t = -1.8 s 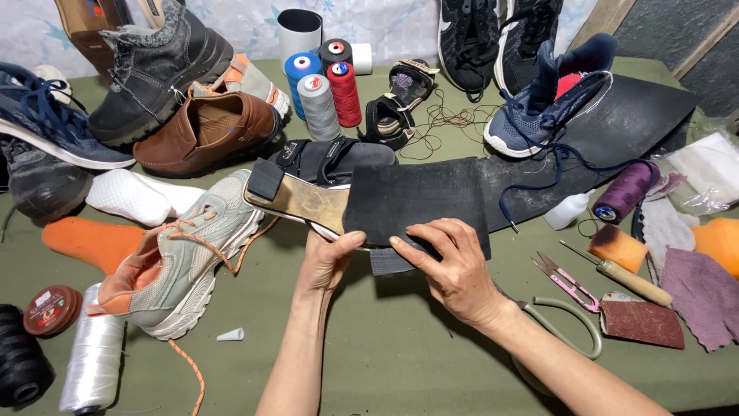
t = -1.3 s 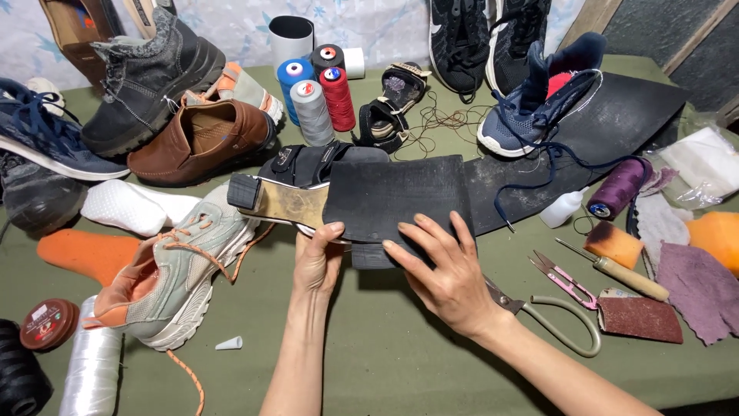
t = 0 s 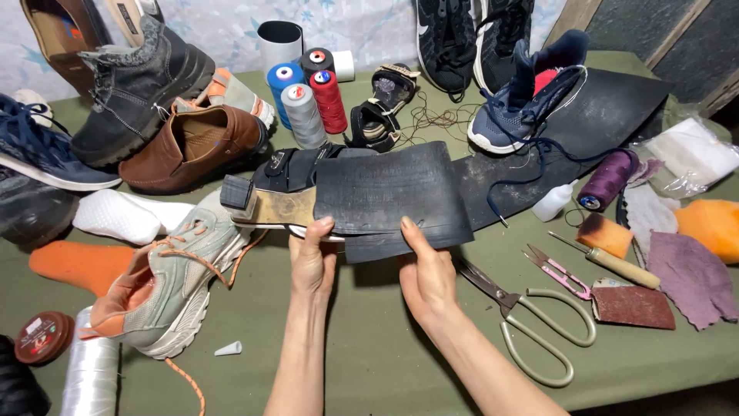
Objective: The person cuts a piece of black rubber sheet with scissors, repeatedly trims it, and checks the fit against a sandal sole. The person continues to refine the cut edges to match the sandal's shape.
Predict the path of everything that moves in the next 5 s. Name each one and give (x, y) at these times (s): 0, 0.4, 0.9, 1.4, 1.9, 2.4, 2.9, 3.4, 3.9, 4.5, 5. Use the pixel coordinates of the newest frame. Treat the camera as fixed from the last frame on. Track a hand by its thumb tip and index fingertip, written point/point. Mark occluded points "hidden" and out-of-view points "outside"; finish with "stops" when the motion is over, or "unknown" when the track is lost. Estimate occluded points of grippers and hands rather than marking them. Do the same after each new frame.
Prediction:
block-heeled sandal with tan sole: (298, 208) (299, 211) (296, 211) (298, 210) (296, 212) (300, 212) (304, 216) (305, 214) (315, 220) (317, 221) (321, 240)
left hand: (334, 223)/(319, 206) (339, 228)/(323, 212) (335, 226)/(321, 213) (336, 228)/(321, 213) (334, 231)/(321, 208) (335, 227)/(325, 210) (345, 235)/(332, 209) (332, 214)/(331, 200) (338, 213)/(340, 208) (337, 211)/(338, 211) (355, 265)/(317, 231)
right hand: (400, 228)/(409, 216) (389, 222)/(413, 207) (392, 210)/(410, 197) (393, 211)/(414, 193) (388, 224)/(411, 196) (394, 221)/(414, 203) (397, 213)/(418, 192) (397, 220)/(416, 205) (395, 222)/(412, 212) (393, 222)/(414, 212) (408, 220)/(409, 203)

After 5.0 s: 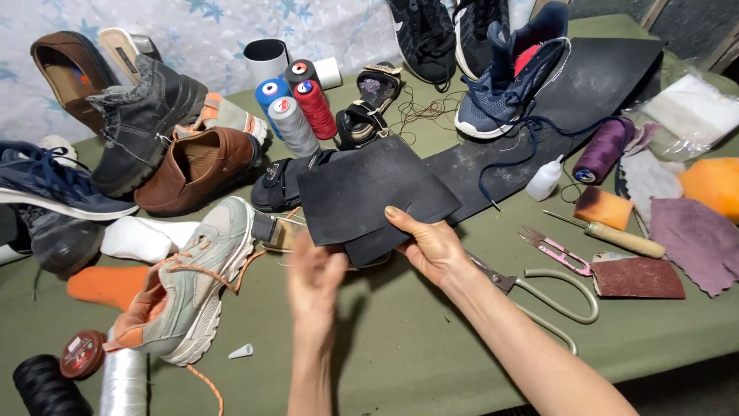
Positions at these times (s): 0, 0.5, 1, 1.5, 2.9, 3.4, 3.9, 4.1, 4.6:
long black rubber sheet: (404, 191) (388, 170) (384, 171) (384, 164) (410, 159) (421, 161) stops
large scissors with grey-green handles: (520, 288) (520, 288) (518, 285) (392, 257) (400, 249) (415, 233) (425, 229) (427, 228) (432, 228)
left hand: (340, 260)/(306, 232) (355, 193)/(345, 185) (345, 203)/(346, 198) (349, 199)/(336, 191) (377, 203)/(366, 192) (402, 220)/(397, 249) (393, 208)/(404, 230) (391, 212)/(390, 197) (395, 213)/(404, 211)
right hand: (389, 212)/(393, 195) (468, 251)/(462, 241) (522, 304)/(527, 280) (392, 250)/(371, 260) (410, 233)/(377, 244) (411, 231)/(400, 244) (419, 219)/(414, 247) (421, 221)/(418, 244) (421, 222)/(422, 245)

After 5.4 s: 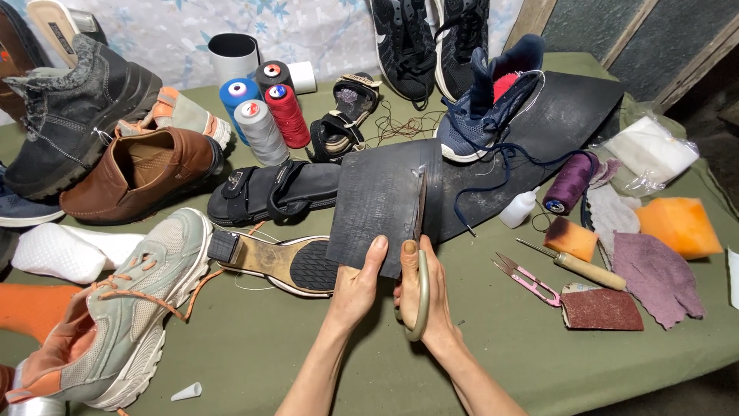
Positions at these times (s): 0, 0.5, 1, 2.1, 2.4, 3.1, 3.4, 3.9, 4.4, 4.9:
long black rubber sheet: (409, 180) (409, 179) (404, 183) (417, 204) (414, 204) (429, 208) (416, 213) (439, 208) (400, 217) (455, 201)
block-heeled sandal with tan sole: (282, 260) (282, 260) (282, 260) (282, 260) (282, 260) (282, 260) (282, 260) (292, 245) (283, 286) (330, 268)
large scissors with grey-green handles: (418, 252) (419, 253) (419, 259) (427, 298) (423, 297) (462, 286) (451, 289) (478, 290) (455, 287) (514, 266)
left hand: (381, 239)/(387, 231) (384, 239)/(389, 256) (364, 239)/(366, 223) (338, 229)/(340, 245) (327, 226)/(342, 219) (256, 249)/(254, 238) (288, 296)/(266, 298) (298, 254)/(292, 257) (259, 294)/(266, 267) (313, 250)/(317, 251)
right hand: (408, 243)/(420, 233) (409, 240)/(401, 264) (422, 256)/(394, 266) (426, 296)/(400, 301) (420, 293)/(397, 301) (463, 271)/(433, 288) (454, 272)/(421, 288) (488, 274)/(444, 289) (482, 260)/(420, 298) (564, 237)/(478, 277)

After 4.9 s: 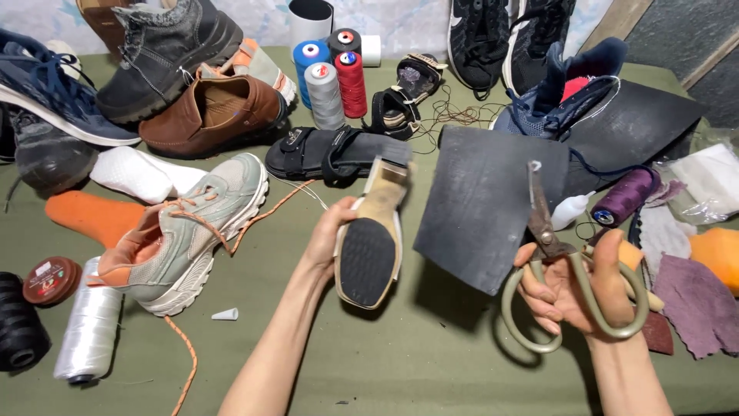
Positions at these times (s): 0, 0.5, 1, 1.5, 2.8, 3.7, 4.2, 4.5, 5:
long black rubber sheet: (508, 185) (437, 190) (425, 192) (421, 189) (434, 196) (427, 188) (429, 182) (433, 184) (454, 201)
block-heeled sandal with tan sole: (373, 229) (355, 241) (342, 248) (339, 246) (344, 244) (340, 237) (340, 234) (343, 238) (366, 195)
large scissors with grey-green handles: (557, 257) (477, 268) (468, 270) (464, 268) (462, 287) (493, 309) (486, 296) (497, 292) (497, 292)
left hand: (356, 212)/(360, 213) (369, 210)/(374, 215) (370, 212)/(381, 195) (364, 212)/(382, 192) (362, 238)/(367, 213) (356, 224)/(367, 197) (356, 216)/(368, 191) (358, 218)/(371, 192) (360, 226)/(375, 177)
right hand: (616, 235)/(516, 263) (510, 240)/(435, 274) (482, 248)/(430, 278) (477, 243)/(426, 276) (463, 275)/(427, 287) (501, 343)/(476, 297) (484, 315)/(480, 274) (428, 303)/(424, 294) (413, 257)/(406, 279)

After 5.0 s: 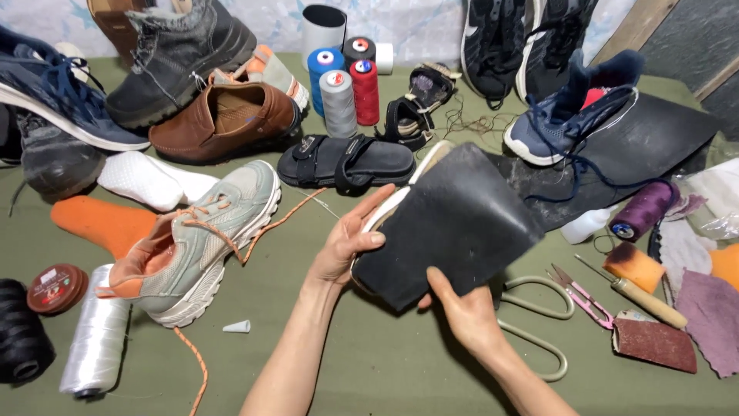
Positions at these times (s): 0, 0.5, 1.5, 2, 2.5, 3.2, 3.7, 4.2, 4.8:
long black rubber sheet: (476, 214) (492, 219) (448, 210) (519, 208) (480, 213) (477, 202) (472, 199) (471, 201) (466, 200)
block-heeled sandal with tan sole: (390, 208) (390, 218) (370, 190) (371, 192) (330, 220) (349, 238) (345, 237) stops
left hand: (381, 238)/(394, 187) (365, 233)/(375, 185) (348, 208)/(355, 178) (338, 228)/(348, 197) (404, 243)/(363, 205) (370, 235)/(371, 231) (380, 239)/(381, 233) (375, 240)/(374, 233) (374, 240)/(372, 232)
right hand: (431, 270)/(423, 293) (450, 273)/(443, 301) (414, 255)/(404, 253) (508, 251)/(502, 238) (460, 245)/(443, 222) (428, 232)/(442, 208) (419, 237)/(430, 216) (415, 235)/(430, 213) (414, 228)/(421, 217)

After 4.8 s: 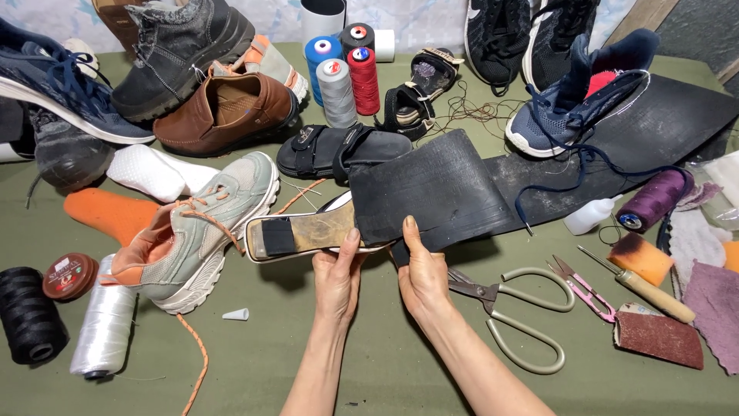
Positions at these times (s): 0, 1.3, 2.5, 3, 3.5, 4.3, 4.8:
left hand: (363, 230)/(362, 222) (359, 233)/(349, 215) (350, 231)/(347, 220) (347, 229)/(344, 222) (330, 225)/(341, 217) (334, 226)/(339, 220) (337, 224)/(338, 212)
right hand: (405, 218)/(414, 207) (388, 226)/(409, 208) stops

